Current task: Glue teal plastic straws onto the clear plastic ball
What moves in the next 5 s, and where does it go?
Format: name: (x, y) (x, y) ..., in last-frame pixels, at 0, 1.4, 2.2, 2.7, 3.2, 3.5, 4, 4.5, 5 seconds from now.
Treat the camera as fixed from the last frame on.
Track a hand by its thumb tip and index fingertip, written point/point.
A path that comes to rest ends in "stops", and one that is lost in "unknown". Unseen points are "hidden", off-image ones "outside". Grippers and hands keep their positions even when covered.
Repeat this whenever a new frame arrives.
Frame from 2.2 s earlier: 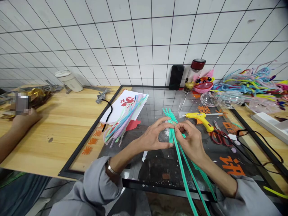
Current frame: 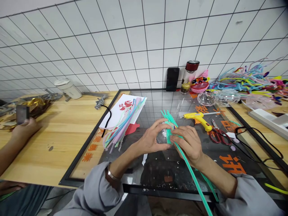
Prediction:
pair of teal straws: (191, 171) (182, 167) (184, 172) (186, 166) (188, 169) stops
left hand: (170, 147)/(172, 130) (153, 120)/(151, 122) (169, 145)/(163, 119) (169, 144)/(168, 121) (169, 145)/(170, 125) (170, 145)/(172, 126) (169, 144)/(173, 126) (170, 145)/(174, 126) (170, 145)/(170, 123)
right hand: (176, 140)/(171, 141) (171, 140)/(169, 139) (170, 141)/(168, 139) (179, 127)/(175, 120) (175, 127)/(172, 126) (176, 127)/(172, 129) (175, 125)/(174, 130) (188, 117)/(190, 127) (182, 123)/(184, 112)

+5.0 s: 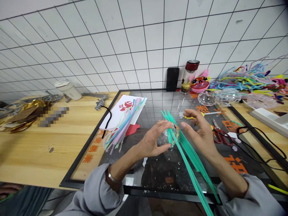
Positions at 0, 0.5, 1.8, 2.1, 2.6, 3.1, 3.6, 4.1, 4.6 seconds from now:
pair of teal straws: (189, 169) (185, 173) (184, 170) (183, 166) (182, 167) (182, 167) (183, 169) (184, 170) (187, 174)
left hand: (170, 146)/(171, 124) (170, 146)/(169, 122) (171, 156)/(160, 114) (161, 135)/(158, 111) (172, 148)/(165, 117) (172, 152)/(164, 116) (172, 157)/(170, 124) (169, 148)/(172, 130) (172, 150)/(177, 131)
right hand: (182, 123)/(185, 112) (170, 131)/(173, 117) (169, 142)/(172, 117) (169, 143)/(171, 118) (170, 143)/(172, 117) (172, 149)/(171, 119) (172, 150)/(169, 120) (172, 145)/(169, 120) (173, 136)/(169, 122)

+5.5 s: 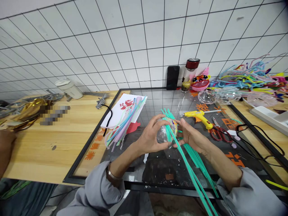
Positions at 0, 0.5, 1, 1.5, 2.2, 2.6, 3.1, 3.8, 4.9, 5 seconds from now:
pair of teal straws: (189, 168) (213, 158) (211, 157) (203, 144) (193, 122) (203, 110) (210, 102) (217, 136) (218, 141) (218, 138)
yellow hot glue gun: (198, 116) (198, 116) (198, 116) (197, 115) (199, 107) (191, 117) stops
left hand: (169, 142)/(170, 125) (170, 137)/(164, 119) (171, 141)/(163, 119) (171, 140)/(163, 121) (170, 138)/(163, 120) (171, 138)/(164, 120) stops
right hand: (179, 119)/(168, 123) (174, 124)/(170, 127) (174, 126)/(171, 128) (197, 115)/(205, 114) (197, 113)/(205, 109) (190, 121)/(195, 119) (190, 121)/(195, 118) (189, 121)/(194, 118) (190, 121)/(196, 120) (190, 121)/(196, 120)

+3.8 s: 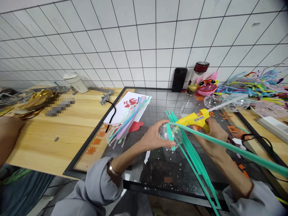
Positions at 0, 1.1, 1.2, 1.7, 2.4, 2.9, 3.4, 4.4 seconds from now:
pair of teal straws: (223, 144) (224, 149) (224, 146) (224, 144) (224, 135) (224, 137) stops
right hand: (194, 125)/(200, 123) (195, 126)/(201, 125) (195, 125)/(201, 125) (197, 126)/(202, 125) (197, 126)/(202, 127) (198, 126)/(203, 128) (199, 126)/(204, 128) (201, 126)/(206, 130)

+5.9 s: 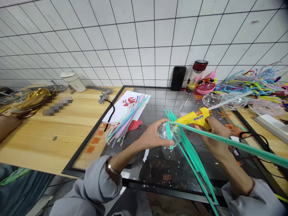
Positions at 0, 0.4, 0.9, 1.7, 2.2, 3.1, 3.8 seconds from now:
pair of teal straws: (223, 139) (222, 141) (222, 140) (222, 140) (222, 140) (222, 138) (227, 144)
yellow hot glue gun: (195, 118) (196, 118) (196, 118) (196, 118) (196, 118) (196, 118) (202, 115)

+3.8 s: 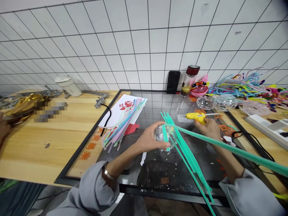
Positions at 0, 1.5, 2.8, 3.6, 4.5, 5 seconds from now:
pair of teal straws: (220, 144) (213, 163) (213, 164) (212, 165) stops
right hand: (195, 121)/(201, 126) (178, 140)/(171, 138) (177, 140)/(169, 140) stops

